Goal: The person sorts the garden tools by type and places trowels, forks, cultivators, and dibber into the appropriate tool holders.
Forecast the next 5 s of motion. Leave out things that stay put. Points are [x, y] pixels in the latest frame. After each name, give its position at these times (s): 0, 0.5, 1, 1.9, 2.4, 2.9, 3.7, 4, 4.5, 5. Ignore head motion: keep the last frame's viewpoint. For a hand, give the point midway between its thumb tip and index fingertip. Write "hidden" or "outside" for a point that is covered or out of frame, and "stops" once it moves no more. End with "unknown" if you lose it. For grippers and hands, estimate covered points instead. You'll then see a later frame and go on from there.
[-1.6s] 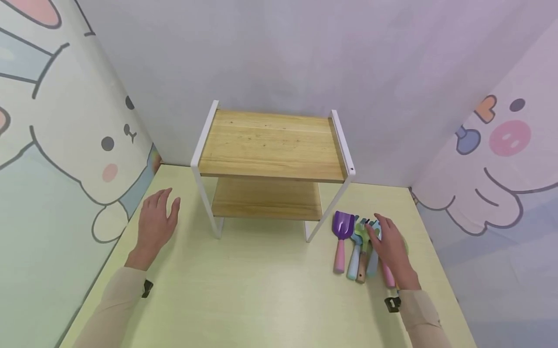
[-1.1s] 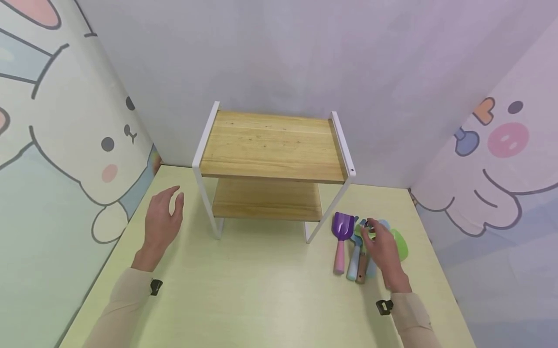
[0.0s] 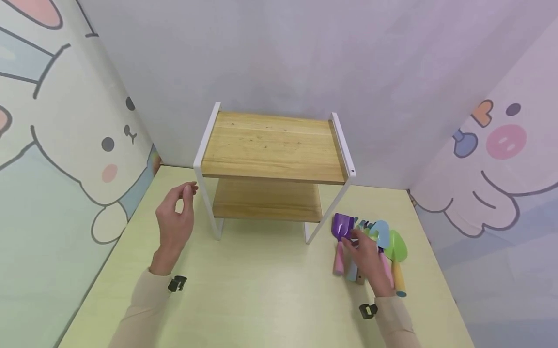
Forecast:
purple shovel with pink handle: [340, 242] [340, 242] [340, 242] [343, 244] [346, 244] [351, 244] [356, 245] [355, 245] [350, 246] [340, 238]
left hand: [187, 188] [194, 189] [200, 191] stops
right hand: [347, 240] [343, 247] [341, 251] [344, 252] [348, 254] [351, 255] [359, 260] [359, 262] [355, 264] [345, 256]

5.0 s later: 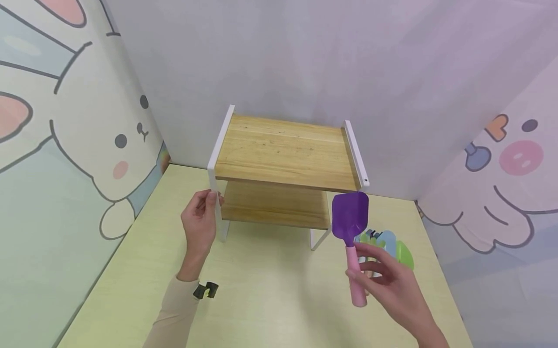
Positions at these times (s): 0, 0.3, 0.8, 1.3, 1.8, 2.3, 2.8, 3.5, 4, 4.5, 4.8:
purple shovel with pink handle: [350, 246] [344, 237] [334, 219] [323, 197] [313, 180] [302, 170] [284, 162] [271, 152] [264, 148] [257, 145] [254, 143]
right hand: [355, 265] [349, 257] [338, 237] [328, 215] [318, 196] [306, 184] [286, 174] [269, 161] [260, 155] [253, 151] [249, 148]

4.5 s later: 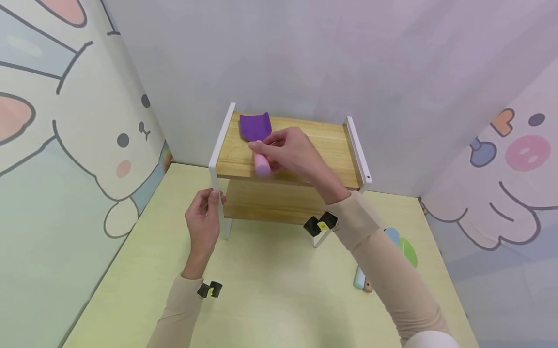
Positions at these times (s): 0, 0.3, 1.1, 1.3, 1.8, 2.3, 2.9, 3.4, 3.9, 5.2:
right hand: [254, 149] [249, 147] [255, 144] [259, 147] [275, 158] [287, 175] [295, 199] [302, 209] [312, 219] [347, 243]

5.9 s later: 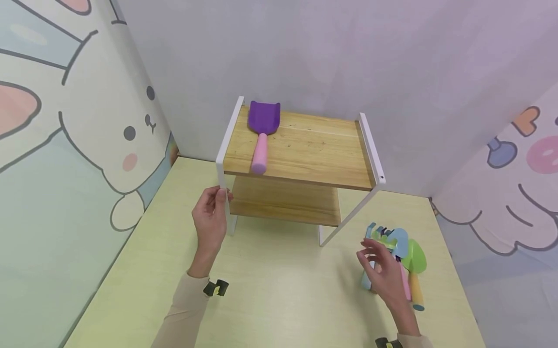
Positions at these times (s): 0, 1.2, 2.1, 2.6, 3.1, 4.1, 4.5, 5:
light blue garden fork: [371, 256] [371, 256] [371, 256] [371, 256] [374, 252] [382, 248] [379, 246] [375, 248]
right hand: [363, 252] [370, 267] [373, 271] [372, 271] [375, 264] [392, 260] [389, 259] [382, 261]

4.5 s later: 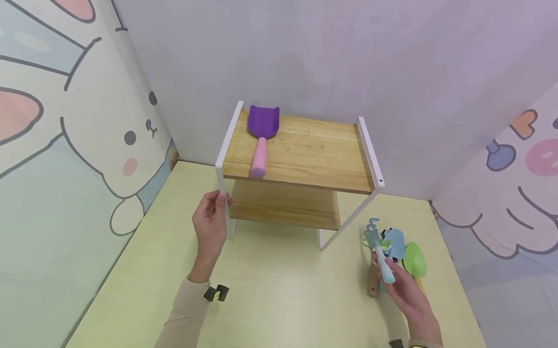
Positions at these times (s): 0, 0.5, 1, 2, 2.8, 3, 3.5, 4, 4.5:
light blue garden fork: [378, 249] [375, 251] [373, 254] [369, 271] [358, 279] [355, 278] [342, 271] [331, 264] [322, 253]
right hand: [389, 262] [382, 264] [379, 266] [372, 288] [361, 299] [357, 297] [344, 292] [334, 284] [324, 273]

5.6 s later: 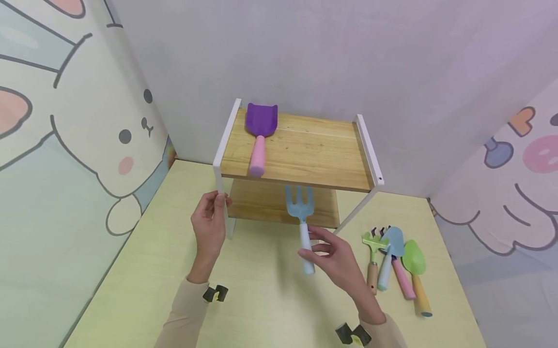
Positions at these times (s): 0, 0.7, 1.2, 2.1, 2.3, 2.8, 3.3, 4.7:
light blue garden fork: [303, 226] [292, 210] [283, 199] [265, 189] [263, 188] [259, 186] stops
right hand: [304, 244] [292, 228] [281, 215] [262, 202] [260, 200] [255, 196] [252, 193] [267, 198]

